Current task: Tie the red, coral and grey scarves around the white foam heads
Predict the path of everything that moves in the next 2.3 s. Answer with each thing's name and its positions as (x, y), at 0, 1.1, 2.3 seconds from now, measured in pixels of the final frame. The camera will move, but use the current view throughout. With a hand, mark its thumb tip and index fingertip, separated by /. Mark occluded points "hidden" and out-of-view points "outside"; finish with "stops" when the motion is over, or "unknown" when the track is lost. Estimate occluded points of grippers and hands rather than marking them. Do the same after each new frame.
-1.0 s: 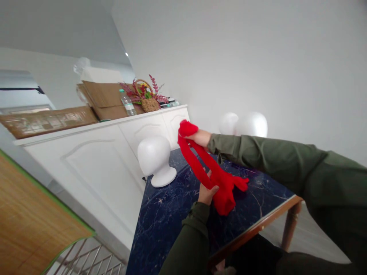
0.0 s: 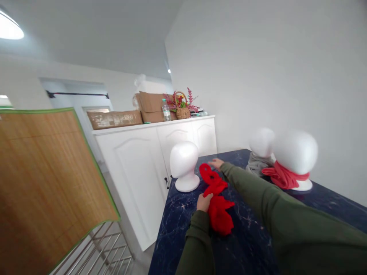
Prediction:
red scarf: (217, 200) (209, 192) (215, 190)
left hand: (214, 194)/(212, 192) (206, 193)/(205, 185) (290, 202)/(288, 192)
right hand: (211, 160)/(211, 160) (211, 172)/(211, 171) (305, 169)/(300, 170)

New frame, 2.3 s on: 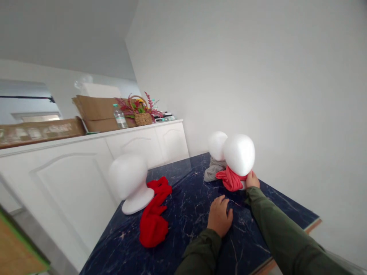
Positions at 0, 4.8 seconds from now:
white foam head: (239, 157) (232, 171)
left hand: (231, 211)/(231, 200) (206, 230)/(211, 228)
right hand: (250, 171)/(248, 171) (190, 201)/(191, 205)

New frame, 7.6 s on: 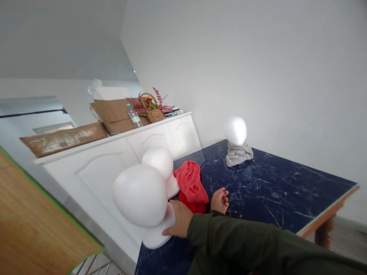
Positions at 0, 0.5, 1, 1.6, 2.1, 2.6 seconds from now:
grey scarf: (239, 154) (239, 154) (236, 154) (236, 155) (233, 169) (230, 189)
white foam head: (236, 132) (236, 132) (237, 131) (236, 131) (229, 140) (218, 152)
right hand: (162, 237)/(167, 201) (262, 157)/(264, 155) (246, 149)/(250, 147) (246, 147)/(246, 147) unknown

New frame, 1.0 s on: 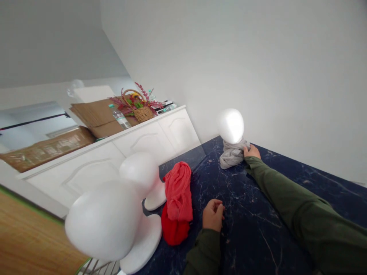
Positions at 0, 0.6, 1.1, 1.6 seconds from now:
grey scarf: (233, 154) (233, 155) (228, 174) (220, 203)
white foam head: (232, 128) (232, 128) (220, 141) (203, 160)
left hand: (221, 205)/(222, 203) (220, 199)/(220, 198) (215, 194)/(210, 190) (207, 198)/(196, 195)

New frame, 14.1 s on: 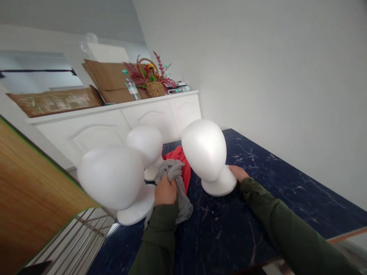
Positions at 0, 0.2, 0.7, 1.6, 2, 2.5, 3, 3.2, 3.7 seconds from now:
grey scarf: (174, 186) (174, 191) (175, 195) (215, 211) (251, 239) outside hidden outside outside
white foam head: (206, 154) (215, 154) (223, 153) (221, 139) stops
left hand: (172, 177)/(171, 180) (172, 175)/(172, 174) (204, 194)/(198, 182) (252, 269)/(256, 230) (221, 225)/(215, 201) (204, 177)/(219, 163) (214, 195)/(209, 191) (205, 202)/(207, 188) (212, 205)/(204, 190)
right hand: (229, 167)/(224, 169) (232, 168)/(229, 169) (235, 171)/(235, 172) (246, 194)/(247, 197) (273, 192)/(260, 193) unknown

